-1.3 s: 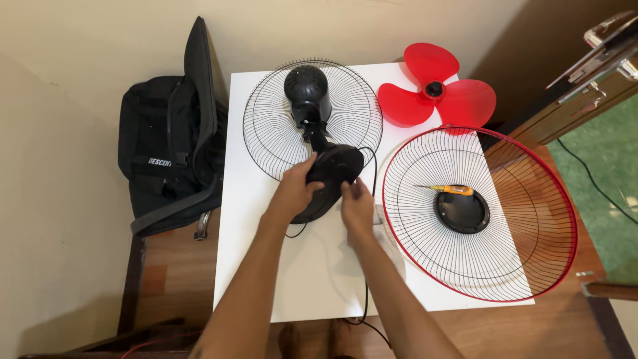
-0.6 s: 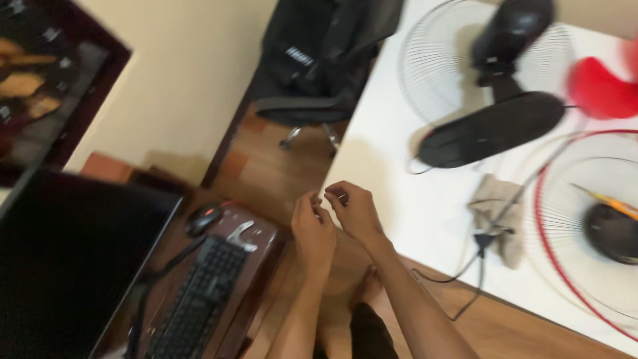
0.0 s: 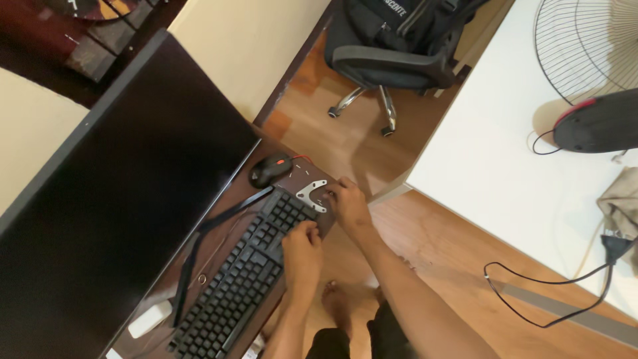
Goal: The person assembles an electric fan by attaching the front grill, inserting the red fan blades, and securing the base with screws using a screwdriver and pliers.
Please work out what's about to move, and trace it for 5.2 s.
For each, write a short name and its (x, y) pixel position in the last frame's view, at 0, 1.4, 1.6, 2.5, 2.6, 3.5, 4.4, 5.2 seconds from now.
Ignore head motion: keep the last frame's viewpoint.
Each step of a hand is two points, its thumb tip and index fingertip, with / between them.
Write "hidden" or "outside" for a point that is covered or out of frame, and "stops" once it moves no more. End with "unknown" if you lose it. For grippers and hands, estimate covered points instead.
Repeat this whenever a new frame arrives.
black fan body with rear grill: (610, 115) (610, 115) (610, 115) (610, 115) (610, 115) (610, 115) outside outside
small silver screw: hidden hidden hidden hidden hidden hidden (575, 133) (569, 113)
left hand: (314, 231)/(314, 224) (324, 203)/(326, 198) (332, 197)/(333, 195) (301, 196)/(299, 185) (304, 198)/(301, 188) (517, 181)/(523, 170) (582, 116)/(595, 66) (560, 119)/(576, 85)
right hand: (329, 196)/(327, 189) (350, 196)/(352, 191) (368, 191)/(368, 187) (326, 198)/(327, 192) (318, 193)/(320, 189) (545, 183)/(545, 179) (584, 137)/(587, 132) (568, 119)/(577, 116)

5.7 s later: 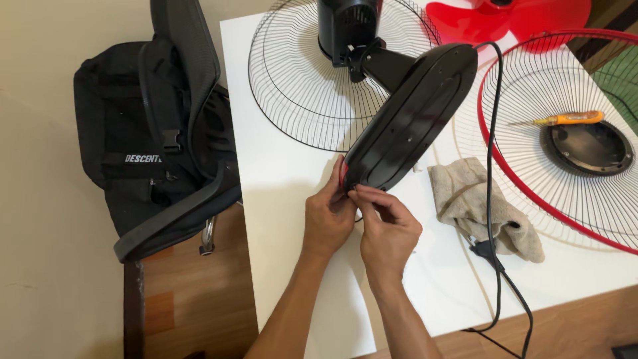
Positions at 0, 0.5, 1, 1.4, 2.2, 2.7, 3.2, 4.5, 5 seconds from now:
black fan body with rear grill: (397, 85) (392, 86) (392, 86) (391, 84) (389, 84) (383, 88) (384, 80) stops
small silver screw: hidden hidden hidden hidden hidden hidden (394, 197) (377, 185) (375, 186)
right hand: (359, 195)/(361, 191) (354, 193)/(359, 186) (353, 189)/(357, 189) (353, 195)/(357, 189) (349, 191)/(353, 194) (382, 256)/(381, 250) (393, 197)/(394, 191) (375, 186)/(378, 188) (376, 186)/(377, 190)

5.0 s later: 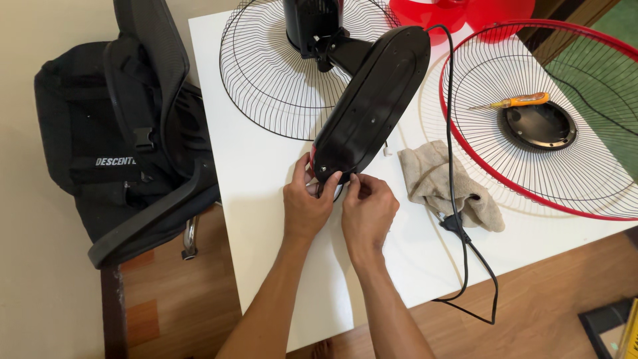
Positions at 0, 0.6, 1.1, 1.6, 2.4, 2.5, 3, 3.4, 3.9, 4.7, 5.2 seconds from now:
small silver screw: (389, 234) (389, 234) (376, 187) (362, 135) (355, 129) stops
small silver screw: (367, 226) (367, 226) (367, 226) (367, 226) (367, 226) (367, 226) (367, 226) (367, 226) (367, 226) (391, 144) (389, 138)
left hand: (337, 173)/(314, 152) (339, 175)/(314, 152) (340, 183)/(295, 144) (351, 138)/(344, 108) (345, 141)/(342, 111) (345, 142)/(342, 111) (346, 144)/(340, 112) (345, 142)/(338, 112) (346, 135)/(334, 115) (369, 151)/(331, 126) (367, 152)/(332, 127)
right hand: (355, 175)/(356, 179) (394, 219)/(395, 213) (387, 213)/(390, 207) (367, 144)/(369, 132) (354, 135)/(360, 128) (352, 135)/(358, 129) (355, 136)/(360, 129) (351, 129)/(357, 133) (374, 216)/(375, 202) (391, 149)/(395, 143) (391, 142)/(394, 137)

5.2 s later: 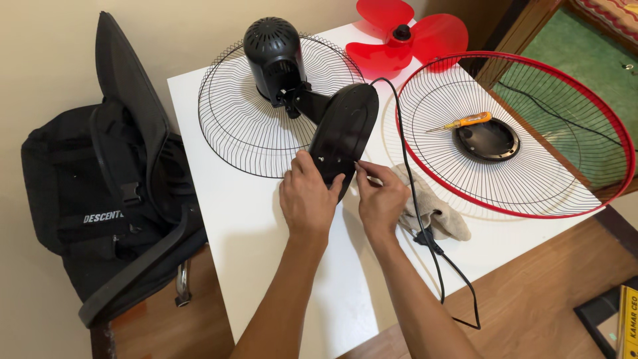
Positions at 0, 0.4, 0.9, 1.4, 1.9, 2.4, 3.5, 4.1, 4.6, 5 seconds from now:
yellow-handled screwdriver: (464, 122) (464, 122) (464, 122) (464, 122) (464, 122) (452, 129) (348, 182) stops
left hand: (340, 177)/(306, 159) (339, 177)/(306, 159) (339, 177)/(306, 159) (338, 176)/(305, 159) (335, 177)/(304, 161) (336, 177)/(304, 161) (333, 179)/(299, 152) (332, 178)/(300, 155) (333, 177)/(302, 158) (326, 173)/(302, 162)
right hand: (359, 166)/(361, 161) (356, 161)/(358, 161) (356, 162)/(358, 164) (354, 164)/(357, 164) (412, 128)/(408, 151) (449, 141)/(447, 132) (344, 189)/(344, 177) stops

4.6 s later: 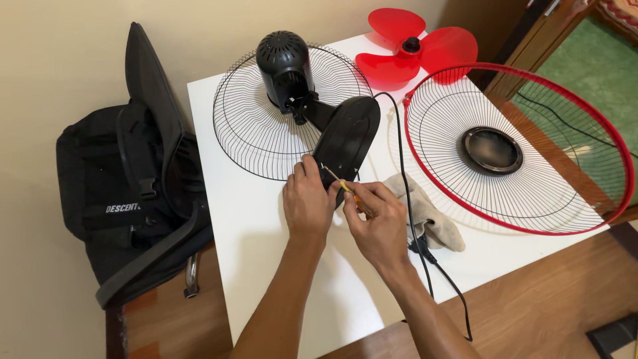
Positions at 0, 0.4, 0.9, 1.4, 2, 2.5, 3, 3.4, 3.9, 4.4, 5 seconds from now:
yellow-handled screwdriver: (346, 186) (348, 189) (355, 189) (346, 190) (360, 156) (351, 148) (360, 160) (346, 164) (332, 172) (334, 161) (335, 160)
left hand: (340, 182)/(311, 162) (332, 178)/(310, 166) (323, 172)/(308, 160) (324, 172)/(307, 158) (324, 172)/(309, 159) (322, 175)/(308, 160) (324, 177)/(309, 162) (322, 177)/(311, 161) (325, 181)/(311, 157) stops
right hand: (346, 195)/(346, 181) (346, 195)/(347, 182) (353, 192)/(353, 181) (345, 193)/(345, 182) (338, 172)/(352, 177) (330, 171)/(343, 174) (327, 170)/(333, 166) (325, 169)/(333, 169) (324, 167)/(344, 184) (323, 167)/(339, 172) (322, 167)/(338, 175)

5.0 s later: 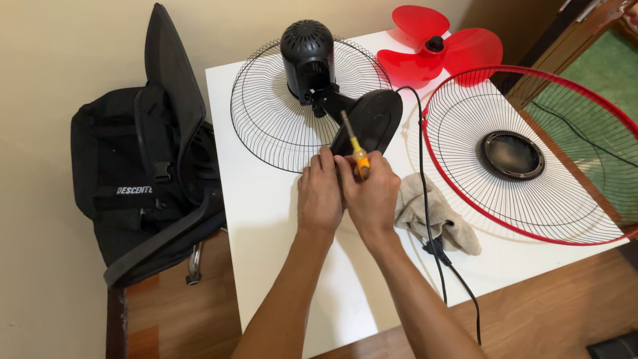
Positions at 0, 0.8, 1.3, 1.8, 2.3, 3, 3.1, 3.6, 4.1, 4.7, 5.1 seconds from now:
yellow-handled screwdriver: (357, 150) (366, 181) (365, 173) (362, 174) (360, 175) (366, 181) (366, 178) (359, 175) (362, 175) (358, 170) (362, 176)
right hand: (340, 157)/(356, 167) (367, 189)/(370, 175) (370, 182)/(371, 164) (361, 172)/(373, 174) (370, 167)/(369, 179) (363, 176)/(367, 186) (361, 180)/(365, 181) (360, 181)/(366, 181) (359, 183)/(364, 186) (355, 174)/(364, 183) (363, 178)/(361, 187)

